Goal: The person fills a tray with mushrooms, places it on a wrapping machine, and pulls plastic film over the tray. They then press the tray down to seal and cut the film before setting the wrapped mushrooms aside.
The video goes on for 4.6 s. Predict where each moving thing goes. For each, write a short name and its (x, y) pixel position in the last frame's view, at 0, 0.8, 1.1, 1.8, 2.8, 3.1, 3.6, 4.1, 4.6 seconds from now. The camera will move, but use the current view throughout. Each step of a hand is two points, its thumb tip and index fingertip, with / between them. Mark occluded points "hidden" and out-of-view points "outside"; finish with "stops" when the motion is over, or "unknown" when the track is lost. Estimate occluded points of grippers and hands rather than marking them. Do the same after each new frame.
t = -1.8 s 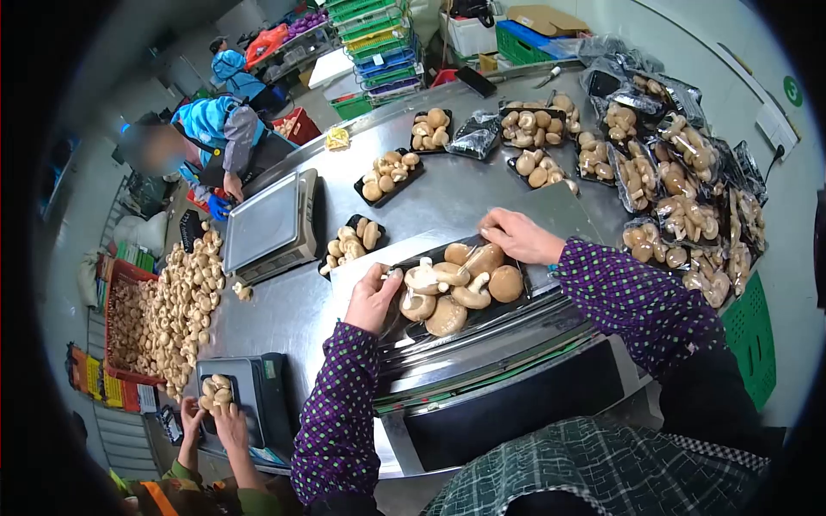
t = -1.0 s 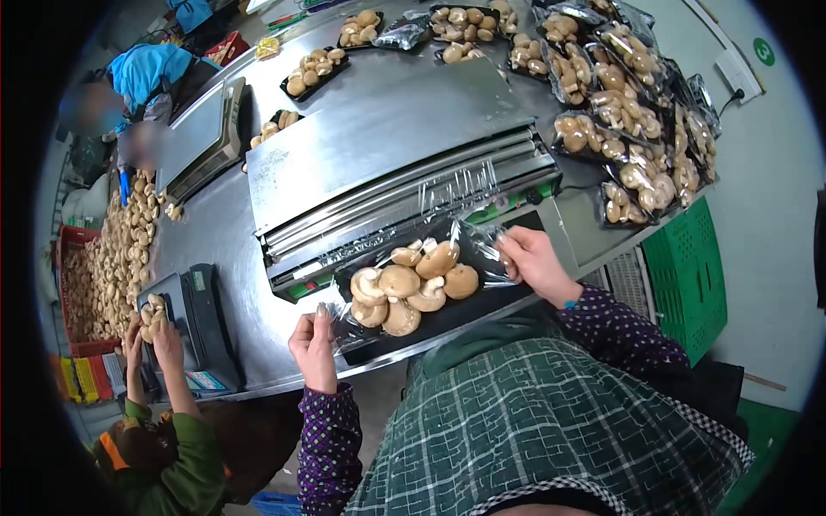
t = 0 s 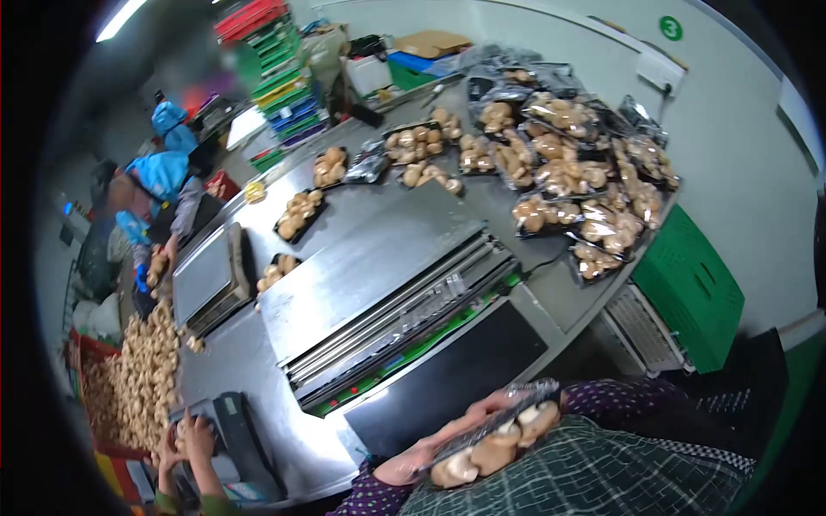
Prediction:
black tray of mushrooms: (494, 439) (561, 176) stops
black tray of mushrooms: (189, 431) (189, 431) (189, 431) (189, 431) (372, 296) (378, 315) (418, 394) (415, 387) (475, 436)
clear plastic wrapping film: (426, 303) (426, 303) (426, 303) (426, 303) (365, 297) (367, 329) (430, 304) stops
left hand: (435, 446)/(492, 418) (329, 323)/(316, 306) (314, 296)/(316, 284) (297, 342)/(290, 344) (307, 281)/(307, 277) (296, 318)/(311, 336) (338, 408)/(351, 413) (331, 403)/(347, 416) (398, 478)/(401, 482)
right hand: (485, 439)/(472, 452) (399, 199)/(396, 215) (329, 248)/(339, 259) (426, 239)/(444, 242) (369, 231)/(368, 231) (380, 246)/(376, 242) (481, 342)/(484, 350) (482, 340)/(484, 347) (537, 373)/(540, 384)

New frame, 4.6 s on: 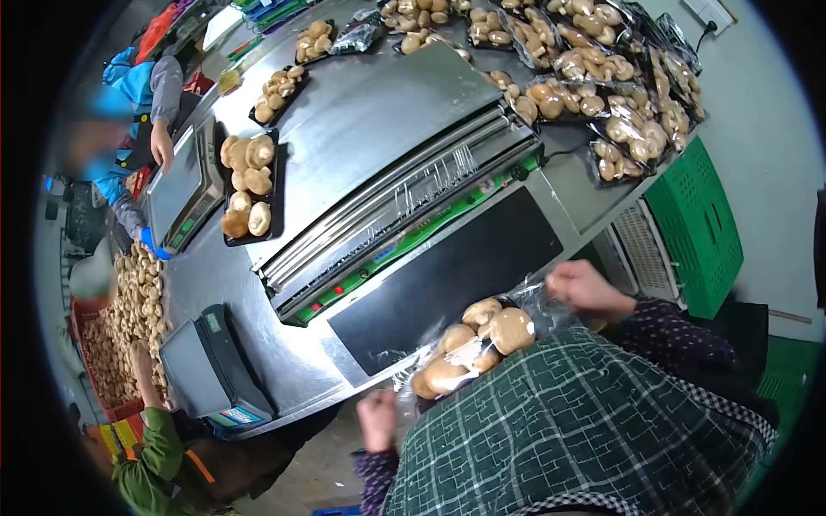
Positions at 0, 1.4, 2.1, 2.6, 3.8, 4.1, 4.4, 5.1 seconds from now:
black tray of mushrooms: (475, 346) hidden (523, 91) stops
black tray of mushrooms: (249, 187) (249, 179) (249, 192) (303, 171) (324, 163) (324, 163) (327, 160) (425, 315)
clear plastic wrapping film: (432, 184) (432, 184) (432, 184) (432, 184) (376, 221) (328, 211) (365, 177) (376, 264)
left hand: (390, 392)/(393, 397) (249, 194)/(221, 200) (265, 197)/(215, 195) (312, 185)/(279, 148) (303, 258)/(299, 278) (197, 269)/(229, 287) (268, 148)/(273, 148) (341, 343)/(343, 332)
right hand: (550, 280)/(552, 293) (328, 95)/(333, 95) (241, 184)/(227, 172) (302, 170)/(282, 156) (442, 168)/(470, 164) (450, 62)/(453, 92) (351, 98)/(354, 99) (472, 254)/(464, 248)

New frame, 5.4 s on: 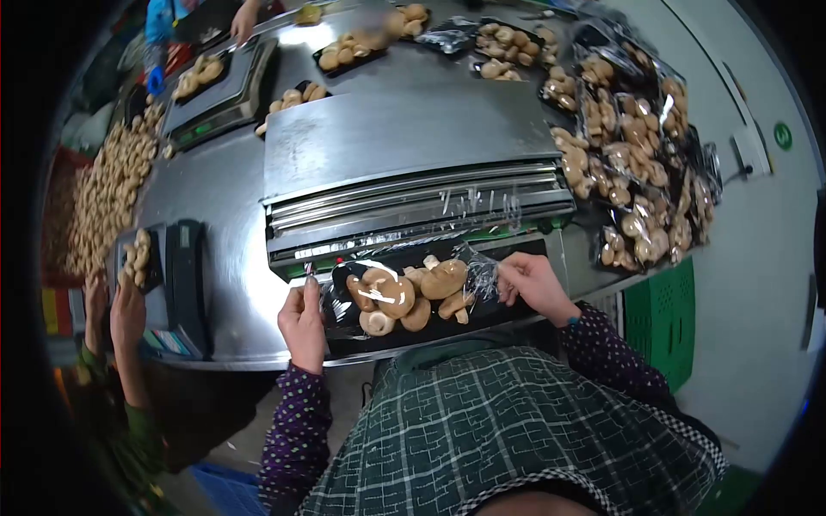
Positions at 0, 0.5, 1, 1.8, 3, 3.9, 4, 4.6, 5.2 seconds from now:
black tray of mushrooms: (403, 294) (432, 367) (457, 394) (646, 126) stops
black tray of mushrooms: (137, 258) (137, 258) (137, 258) (137, 258) (387, 144) (384, 140) stops
left hand: (309, 282)/(323, 297) (366, 374)/(358, 379) (476, 375)/(502, 355) (302, 165)/(286, 157) (344, 126)/(329, 113) (379, 148)/(339, 98) (386, 157)/(343, 101) (385, 149)/(334, 104) (345, 119)/(322, 108)
right hand: (501, 269)/(499, 276) (503, 344)/(502, 350) (460, 408)/(447, 413) (493, 95)/(488, 95) (399, 101)/(405, 81) (408, 117)/(399, 92) (405, 130)/(396, 106) (398, 130)/(403, 106) (414, 87)/(413, 84)

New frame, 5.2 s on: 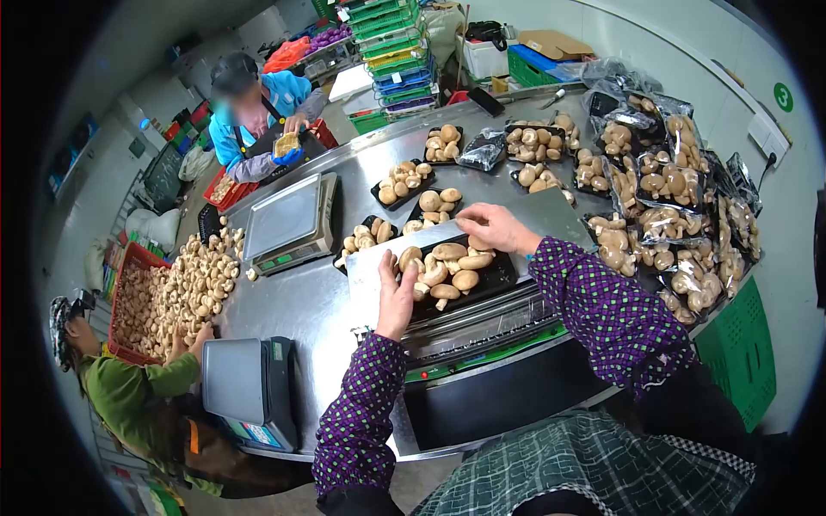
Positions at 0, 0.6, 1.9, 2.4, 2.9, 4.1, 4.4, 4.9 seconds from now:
black tray of mushrooms: (448, 270) (454, 268) (499, 407) (503, 436) (539, 466) hidden hidden hidden
clear plastic wrapping film: (478, 333) (478, 326) (503, 356) (504, 327) stops
left hand: (411, 264)/(391, 252) (405, 339)/(397, 353) (436, 411)/(443, 423) (396, 435)/(392, 444) (553, 445)/(555, 424) (420, 212)/(410, 215) (428, 227)/(417, 227) (436, 222)/(434, 219)
right hand: (460, 228)/(460, 222) (545, 294)/(556, 300) (541, 363)/(547, 357) (615, 372)/(613, 384) (527, 461)/(515, 465) (466, 164)/(469, 162) (435, 181)/(438, 180) (444, 179)/(451, 179)

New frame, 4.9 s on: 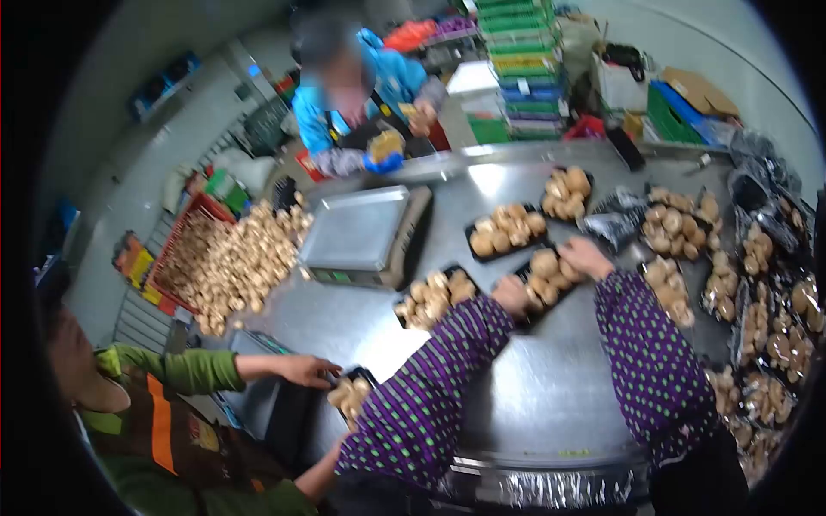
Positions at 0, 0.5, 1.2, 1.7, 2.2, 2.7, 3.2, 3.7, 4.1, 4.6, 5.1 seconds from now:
black tray of mushrooms: (547, 277) (551, 277) (551, 260) (539, 407) (536, 414) (530, 410) (531, 420) (531, 420) (526, 425) outside outside
clear plastic wrapping film: (555, 488) (555, 488) (555, 488) (555, 488) (555, 488) (555, 488) (521, 479) outside (526, 433) outside outside
left hand: (531, 302)/(529, 295) (522, 299)/(505, 279) (513, 272)/(498, 258) (481, 422)/(479, 375) (496, 407)/(479, 377) (500, 401)/(474, 373) (405, 467)/(378, 463) (329, 503)/outside (482, 374)/(484, 361) outside (417, 496)/(422, 504)
right hand: (557, 248)/(566, 247) (565, 247)/(573, 248) (585, 225)/(589, 227) (603, 397)/(603, 386) (571, 409)/(593, 372) (563, 410)/(560, 379) (643, 475)/(659, 475) outside (581, 372)/(585, 365) outside outside

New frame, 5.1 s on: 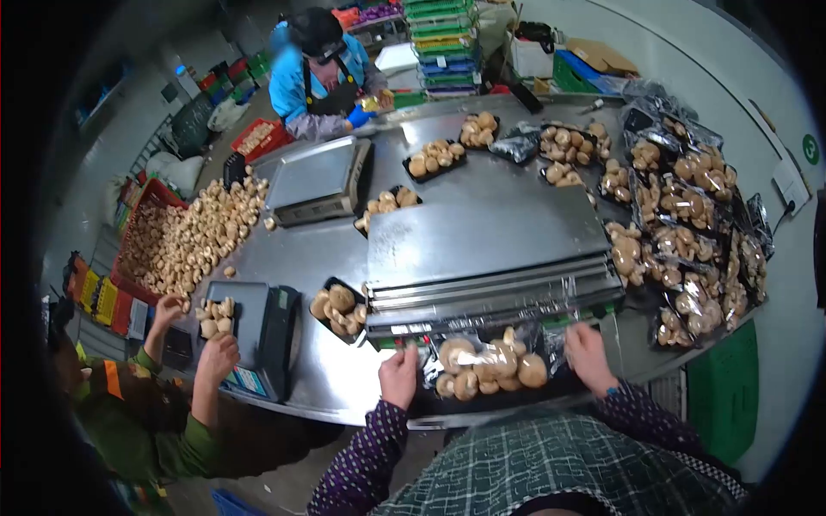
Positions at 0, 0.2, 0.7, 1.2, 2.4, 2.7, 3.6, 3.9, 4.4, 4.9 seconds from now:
black tray of mushrooms: (488, 366) (490, 368) (511, 421) (522, 462) (692, 163) stops
black tray of mushrooms: (216, 317) (216, 317) (216, 317) (216, 317) (216, 317) (412, 251) (469, 239) (470, 242) (486, 238) (494, 236)
left hand: (411, 347)/(417, 363) (412, 351)/(417, 370) (454, 440)/(450, 429) (559, 428)/(583, 405) (418, 314)/(419, 303) (353, 236)/(351, 236) (424, 208)/(427, 211) (442, 213)/(441, 217) (453, 217)/(450, 213) (412, 283)/(397, 289)
right hand: (568, 332)/(568, 346) (570, 321)/(567, 335) (556, 415)/(558, 422) (501, 446)/(494, 449) (558, 236)/(548, 243) (453, 210)/(458, 214) (508, 218)/(518, 204) (489, 229)/(491, 210) (513, 208)/(510, 202) (584, 245)/(592, 253)

